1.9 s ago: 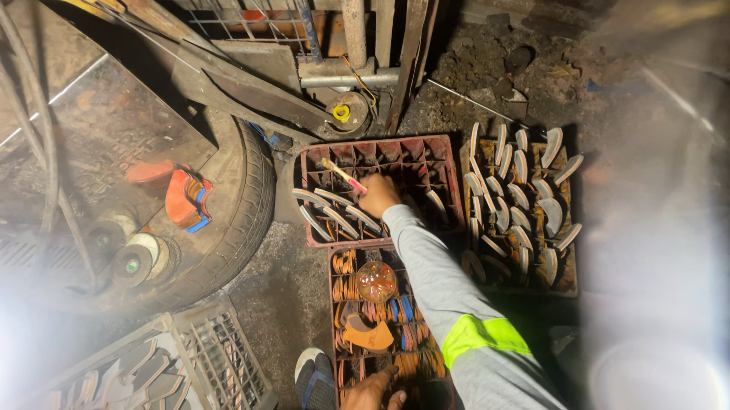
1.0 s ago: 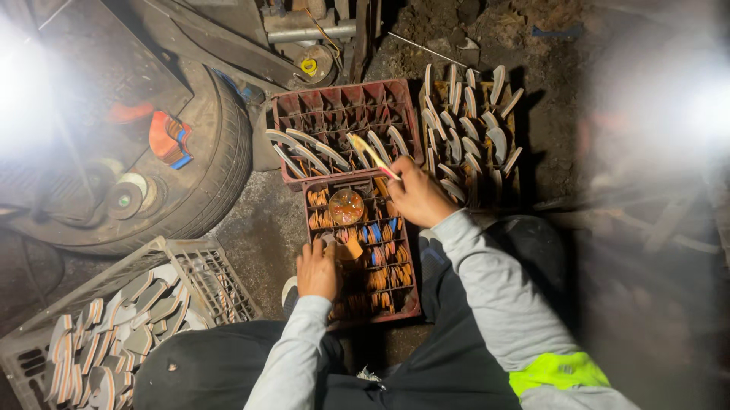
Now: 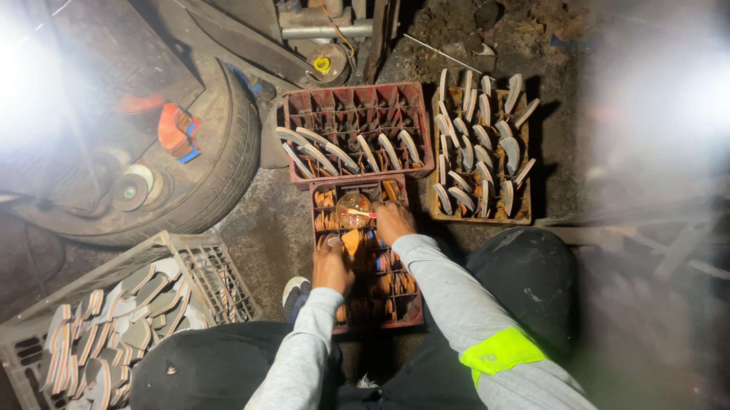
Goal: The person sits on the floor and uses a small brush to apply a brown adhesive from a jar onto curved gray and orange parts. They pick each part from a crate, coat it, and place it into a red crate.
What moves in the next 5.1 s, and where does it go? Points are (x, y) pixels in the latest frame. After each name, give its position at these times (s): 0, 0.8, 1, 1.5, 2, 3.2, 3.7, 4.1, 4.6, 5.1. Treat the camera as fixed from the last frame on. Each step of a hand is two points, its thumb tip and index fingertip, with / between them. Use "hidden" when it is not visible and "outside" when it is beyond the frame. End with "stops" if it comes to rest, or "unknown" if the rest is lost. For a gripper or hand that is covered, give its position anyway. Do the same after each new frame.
pink and cream toothbrush: (364, 213) (379, 193) (375, 198) (359, 210) (364, 206) (373, 233) (366, 210) (364, 222) (362, 239) (362, 226)
curved orange part with glue stain: (351, 240) (268, 251) (263, 252) (263, 240) (253, 242) (263, 239) (289, 236) (310, 247) (313, 249) (323, 256)
left hand: (348, 266)/(341, 243) (259, 258)/(275, 230) (256, 259)/(272, 229) (263, 258)/(273, 231) (260, 258)/(268, 231) (267, 254)/(274, 230) (278, 248)/(293, 228) (291, 255)/(312, 236) (294, 257)/(316, 240) (301, 261)/(323, 245)
right hand: (384, 222)/(377, 211) (405, 201)/(393, 203) (401, 211)/(394, 208) (382, 218)/(373, 208) (382, 214)/(377, 212) (396, 237)/(393, 238) (399, 230)/(388, 221) (381, 231)/(381, 227) (379, 237)/(379, 232) (381, 229)/(380, 224)

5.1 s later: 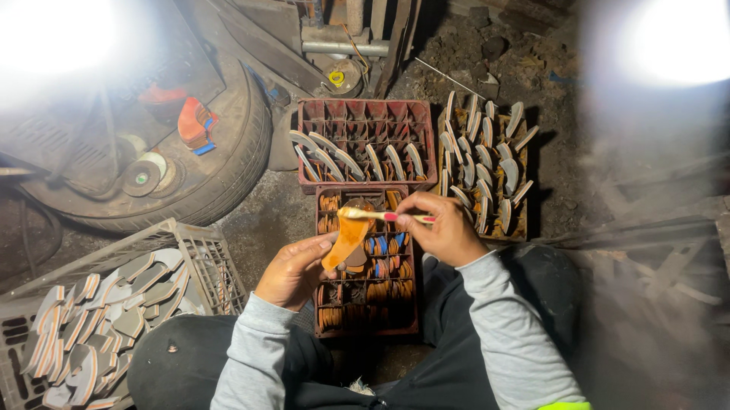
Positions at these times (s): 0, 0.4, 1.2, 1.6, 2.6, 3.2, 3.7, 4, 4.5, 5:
pink and cream toothbrush: (383, 215) (382, 209) (394, 201) (376, 234) (376, 228) (391, 203) (384, 181) (360, 199) (382, 197) (355, 210)
curved orange part with glue stain: (349, 237) (337, 229) (335, 225) (336, 227) (331, 222) (344, 231) (342, 228) (306, 222) (354, 254) (322, 219)
left hand: (323, 245)/(342, 234) (314, 241)/(334, 227) (309, 238)/(327, 225) (311, 237)/(328, 226) (306, 236)/(324, 223) (319, 242)/(337, 230) (323, 246)/(332, 230) (317, 238)/(314, 212) (313, 239)/(341, 248) (302, 230)/(323, 209)
right hand: (401, 219)/(400, 215) (397, 214)/(397, 210) (407, 208)/(406, 204) (393, 232)/(391, 226) (395, 224)/(395, 221) (401, 213)/(400, 208) (409, 198)/(404, 195) (361, 230)/(356, 237) (387, 227)/(384, 237) (380, 221)/(375, 215)

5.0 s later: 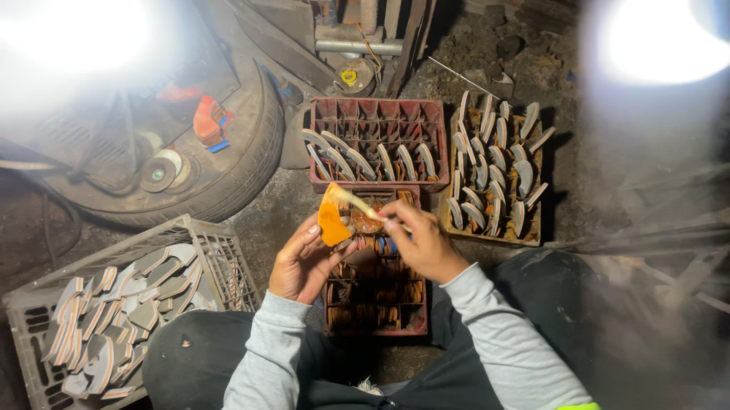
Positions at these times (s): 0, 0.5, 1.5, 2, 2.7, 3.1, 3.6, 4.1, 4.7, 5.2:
pink and cream toothbrush: (365, 208) (378, 206) (382, 200) (395, 202) (385, 211) (391, 207) (375, 221) (391, 204) (375, 223) (407, 190)
curved orange part with glue stain: (332, 216) (336, 220) (343, 227) (338, 225) (352, 231) (344, 229) (343, 225) (343, 225) (340, 222) (344, 227)
left hand: (312, 228)/(333, 207) (318, 234)/(341, 210) (323, 239)/(345, 215) (311, 233)/(340, 215) (327, 240)/(355, 224) (323, 238)/(348, 216) (319, 233)/(344, 215) (322, 236)/(344, 212) (317, 232)/(342, 212) (323, 241)/(345, 215)
right hand: (390, 220)/(386, 213) (396, 212)/(391, 207) (399, 209)/(395, 204) (412, 206)/(407, 201) (405, 216)/(401, 211) (408, 214)/(403, 208) (398, 222)/(391, 216) (407, 211)/(402, 205) (398, 223)/(393, 217) (420, 202)/(417, 197)

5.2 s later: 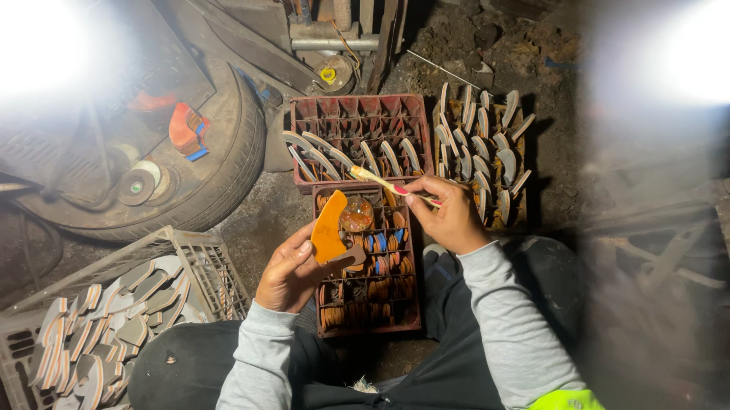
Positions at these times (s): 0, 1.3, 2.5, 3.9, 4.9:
pink and cream toothbrush: (391, 187) (386, 161) (324, 125) (370, 113) (547, 285)
curved orange part with glue stain: (328, 229) (374, 215) hidden hidden hidden
left hand: (307, 245)/(329, 216) (356, 255)/(317, 210) (377, 275)/(365, 249) (346, 270)/(323, 235) outside/(314, 400)
right hand: (405, 198)/(402, 193) (381, 198)/(377, 194) (334, 144)/(328, 138) (374, 135)/(377, 131) (527, 314)/(551, 319)

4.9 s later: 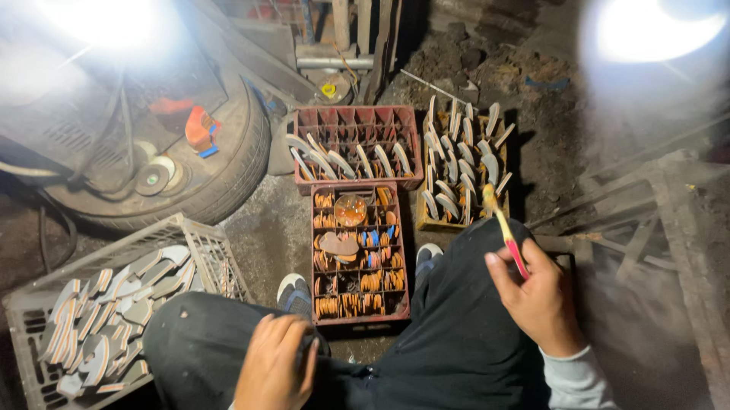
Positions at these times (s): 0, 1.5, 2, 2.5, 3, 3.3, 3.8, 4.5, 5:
pink and cream toothbrush: (506, 232) (393, 179) (363, 199) (362, 194) (367, 198) (368, 196) (380, 166) (367, 181) (370, 177)
curved orange part with gray-brown back: (339, 244) (348, 234) (290, 211) (308, 206) (308, 205) (304, 202) (304, 200) (322, 197) (324, 197)
left hand: (313, 345)/(309, 325) (337, 242)/(343, 231) (283, 218)/(286, 210) (300, 217)/(302, 205) (302, 216)/(303, 205) (297, 213)/(299, 200) (291, 208)/(303, 195) (305, 205)/(322, 190) (310, 204)/(323, 189)
right hand: (490, 256)/(511, 262) (414, 194)/(412, 193) (382, 204)/(378, 199) (382, 207)/(376, 195) (382, 207)/(379, 198) (382, 201)/(382, 198) (407, 176)/(398, 179) (383, 191)/(378, 187) (380, 191)/(376, 189)

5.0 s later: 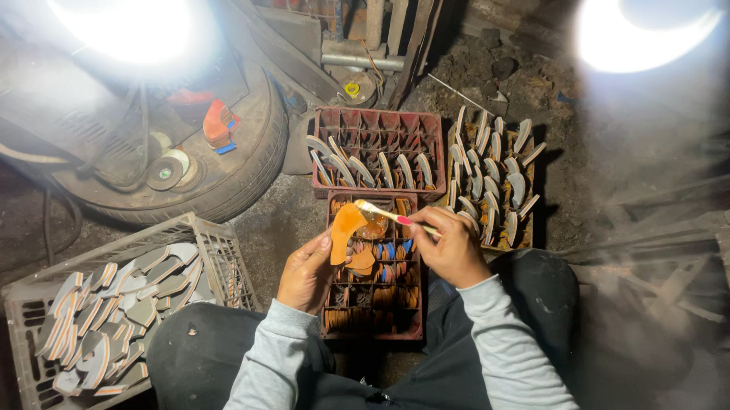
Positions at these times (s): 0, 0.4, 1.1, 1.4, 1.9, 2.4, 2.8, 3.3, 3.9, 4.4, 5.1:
pink and cream toothbrush: (395, 216) (388, 217) (384, 219) (377, 222) (379, 224) (372, 228) (376, 219) (390, 224) (390, 209) (386, 218) (380, 227)
curved orange part with gray-brown back: (343, 231) (343, 230) (330, 223) (332, 225) (331, 222) (341, 227) (346, 228) (323, 220) (345, 235) (370, 259) (335, 237)
left hand: (328, 239)/(342, 222) (329, 239)/(341, 222) (314, 235)/(324, 218) (317, 236)/(328, 219) (315, 235)/(324, 219) (325, 236)/(339, 221) (330, 238)/(340, 223) (306, 231)/(318, 214) (353, 251)/(336, 208) (359, 277)/(360, 244) (329, 255)/(320, 227)
right hand: (404, 232)/(400, 229) (403, 229)/(400, 226) (397, 236)/(394, 233) (394, 234)/(391, 232) (397, 234)/(391, 230) (391, 234)/(387, 233) (391, 231)/(388, 230) (405, 231)/(402, 228) (381, 239)/(379, 250) (391, 238)/(381, 239) (402, 234)/(393, 225)

